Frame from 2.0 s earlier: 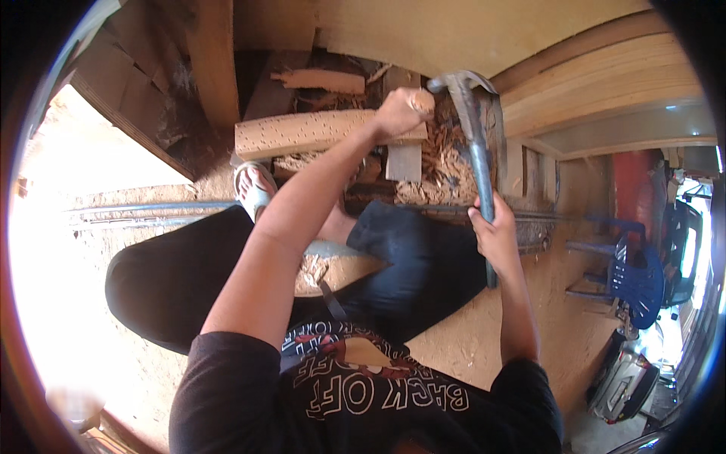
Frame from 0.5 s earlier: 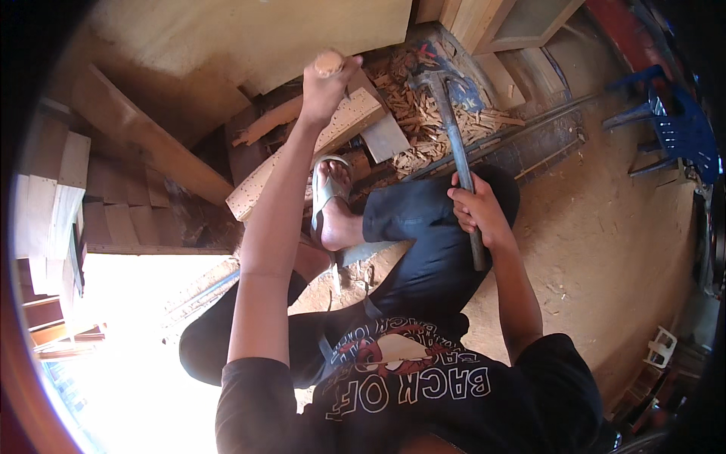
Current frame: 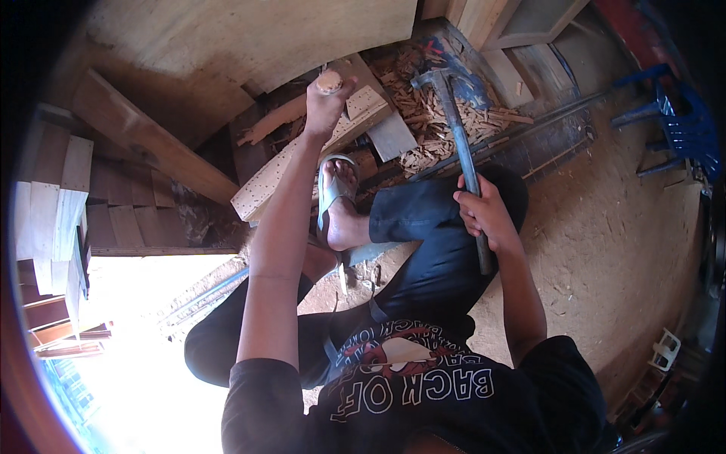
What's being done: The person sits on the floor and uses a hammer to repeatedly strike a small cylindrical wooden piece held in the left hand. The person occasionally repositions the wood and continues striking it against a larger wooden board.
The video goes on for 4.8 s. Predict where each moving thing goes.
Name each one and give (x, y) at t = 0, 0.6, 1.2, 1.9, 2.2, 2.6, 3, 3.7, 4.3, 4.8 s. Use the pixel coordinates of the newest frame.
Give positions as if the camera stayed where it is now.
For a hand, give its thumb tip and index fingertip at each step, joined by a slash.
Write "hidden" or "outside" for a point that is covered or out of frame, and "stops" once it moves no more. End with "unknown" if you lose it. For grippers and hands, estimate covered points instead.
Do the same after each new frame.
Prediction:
claw hammer with blue-gray metal handle: (464, 156) (462, 155) (446, 158) (455, 156) (474, 129) (466, 97) (581, 48) (472, 121) (544, 96) (505, 101)
chisel with round wooden handle: (331, 84) (338, 86) (335, 89) (333, 89) (344, 85) (348, 80) (335, 95) (220, 324) (111, 377) (292, 168)
left hand: (356, 80)/(346, 90) (363, 82)/(352, 91) (361, 86)/(350, 94) (359, 88)/(350, 96) (366, 88)/(358, 92) (367, 84)/(361, 85) (353, 96)/(347, 100) (235, 323)/(192, 276) (121, 347)/(124, 354) (311, 174)/(299, 164)

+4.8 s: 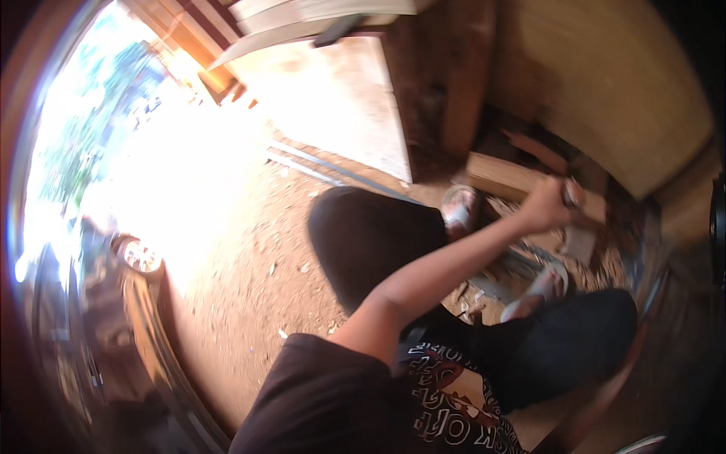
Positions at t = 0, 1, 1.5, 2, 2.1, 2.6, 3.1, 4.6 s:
claw hammer with blue-gray metal handle: (652, 297) (619, 339) (571, 342) (559, 357) (558, 358) (569, 349) (647, 296) (684, 263)
chisel with round wooden handle: (573, 195) (593, 167) (593, 165) (595, 173) (596, 174) (600, 191) (606, 190) (608, 188)
left hand: (581, 211)/(575, 198) (611, 177)/(605, 177) (606, 171)/(603, 173) (605, 182)/(604, 184) (609, 184)/(605, 186) (612, 200)/(607, 199) stops
right hand: (637, 313)/(632, 307) (592, 359)/(596, 356) (543, 373)/(545, 373) (530, 378)/(532, 378) (530, 378)/(532, 378) (536, 371)/(538, 371) (629, 314)/(631, 315) (658, 280)/(660, 279)

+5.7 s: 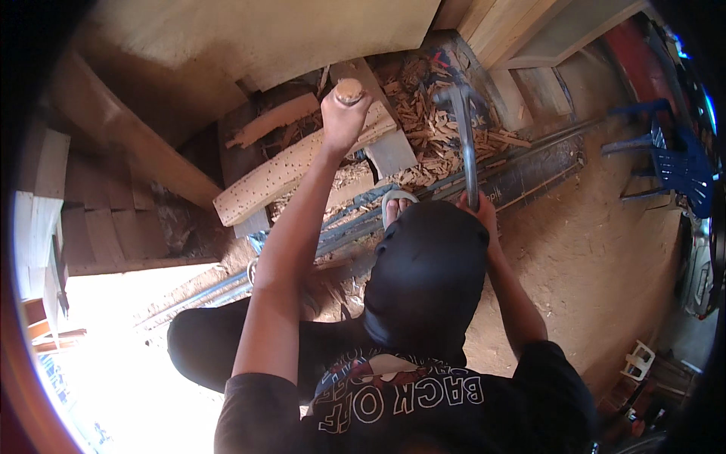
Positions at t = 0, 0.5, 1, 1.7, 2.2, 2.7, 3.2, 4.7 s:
claw hammer with blue-gray metal handle: (470, 168) (480, 242) (469, 234) (480, 218) (534, 134) (531, 116) (536, 114) (522, 139)
chisel with round wooden handle: (349, 92) (336, 103) (330, 76) (349, 101) (372, 93) stops
left hand: (368, 97)/(362, 99) (349, 89)/(344, 98) (364, 77)/(355, 84) (375, 99)/(365, 109) (392, 101)/(386, 101) (388, 99)/(380, 101) stops
right hand: (459, 202)/(462, 200) (467, 270)/(467, 263) (459, 260)/(461, 250) (470, 244)/(472, 243) (512, 172)/(513, 170) (503, 158)/(507, 157) (504, 154)/(507, 150) (497, 175)/(502, 174)

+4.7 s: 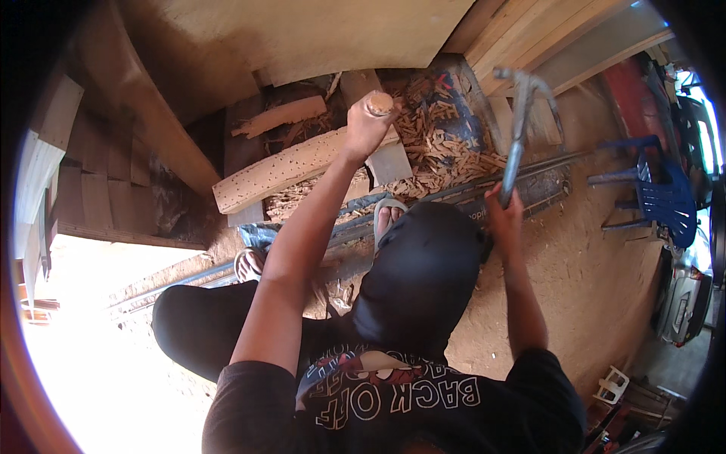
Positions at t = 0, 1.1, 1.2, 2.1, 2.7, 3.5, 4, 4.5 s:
claw hammer with blue-gray metal handle: (514, 161) (435, 218) (435, 217) (458, 203) (530, 166) (477, 161) (482, 152) (476, 158)
chisel with round wooden handle: (380, 104) (345, 94) (352, 93) (368, 104) (387, 111) stops
left hand: (399, 109)/(388, 109) (372, 110)/(361, 102) (378, 102)/(368, 98) (393, 111)/(382, 115) (405, 121)/(398, 121) (402, 116)/(392, 117) stops
right hand: (488, 193)/(492, 192) (423, 232)/(425, 231) (424, 233)/(427, 231) (448, 233)/(450, 232) (507, 193)/(508, 188) (483, 189)/(487, 179) (484, 180)/(488, 172) (479, 185)/(482, 176)

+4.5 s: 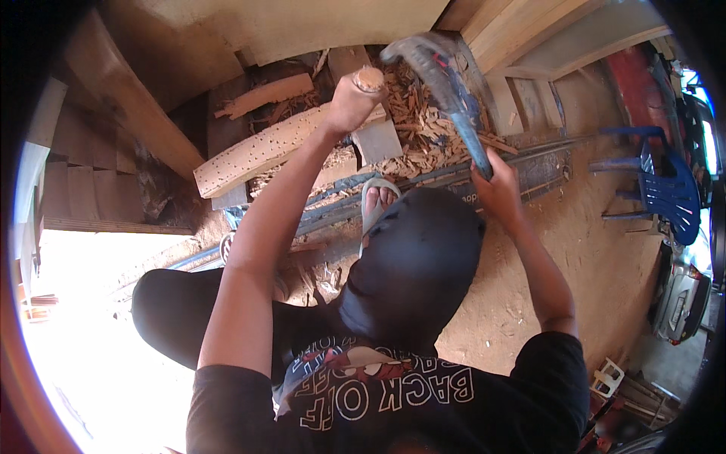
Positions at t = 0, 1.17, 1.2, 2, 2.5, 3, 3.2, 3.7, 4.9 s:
claw hammer with blue-gray metal handle: (468, 135) (443, 231) (442, 234) (455, 205) (483, 163) (484, 140) (479, 137) (484, 135) (468, 137)
chisel with round wooden handle: (369, 81) (342, 81) (338, 79) (362, 74) (386, 75) stops
left hand: (388, 89)/(380, 91) (366, 87)/(361, 80) (372, 94)/(370, 82) (389, 81)/(388, 77) (404, 87)/(404, 83) stops
right hand: (472, 164)/(476, 155) (427, 253)/(427, 250) (426, 256)/(426, 253) (441, 238)/(441, 235) (469, 203)/(469, 201) (475, 178)/(476, 175) (472, 177)/(473, 174) (473, 176)/(474, 175) (478, 175)/(480, 170)

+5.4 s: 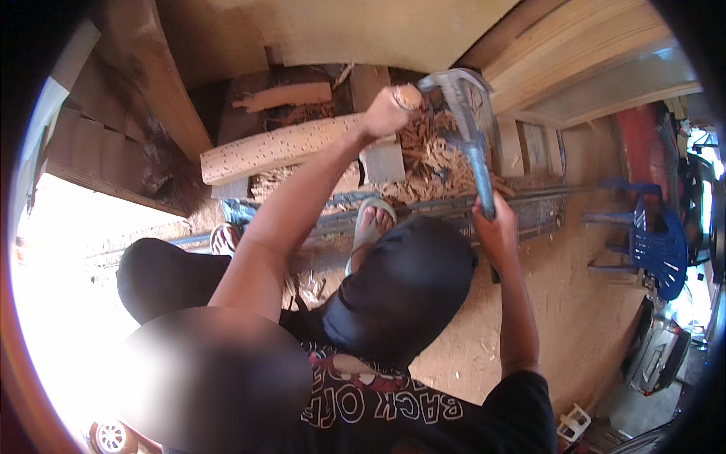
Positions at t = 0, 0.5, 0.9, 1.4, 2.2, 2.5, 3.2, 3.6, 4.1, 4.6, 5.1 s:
claw hammer with blue-gray metal handle: (479, 167) (473, 169) (500, 171) (461, 196) (414, 220) (413, 229) (416, 225) (459, 201) (467, 168) (480, 168) (493, 153)
chisel with round wooden handle: (408, 98) (407, 98) (410, 98) (402, 96) (400, 101) (384, 81) (392, 91) (399, 92) (410, 97) (405, 90) (411, 87)
left hand: (422, 113)/(420, 109) (423, 115)/(420, 108) (421, 112)/(419, 109) (416, 113)/(417, 108) (409, 98)/(405, 99) (405, 99)/(405, 90) (414, 106)/(413, 101) (419, 109)/(418, 106) (425, 108)/(425, 104) (426, 104)/(423, 100) (427, 100)/(417, 82)
right hand: (477, 199)/(480, 199) (467, 202)/(470, 202) (486, 195)/(488, 196) (446, 225)/(450, 221) (391, 239)/(394, 237) (398, 243)/(400, 240) (402, 241)/(404, 239) (445, 221)/(447, 223) (469, 201)/(474, 192) (482, 201)/(489, 195) (499, 188)/(504, 177)

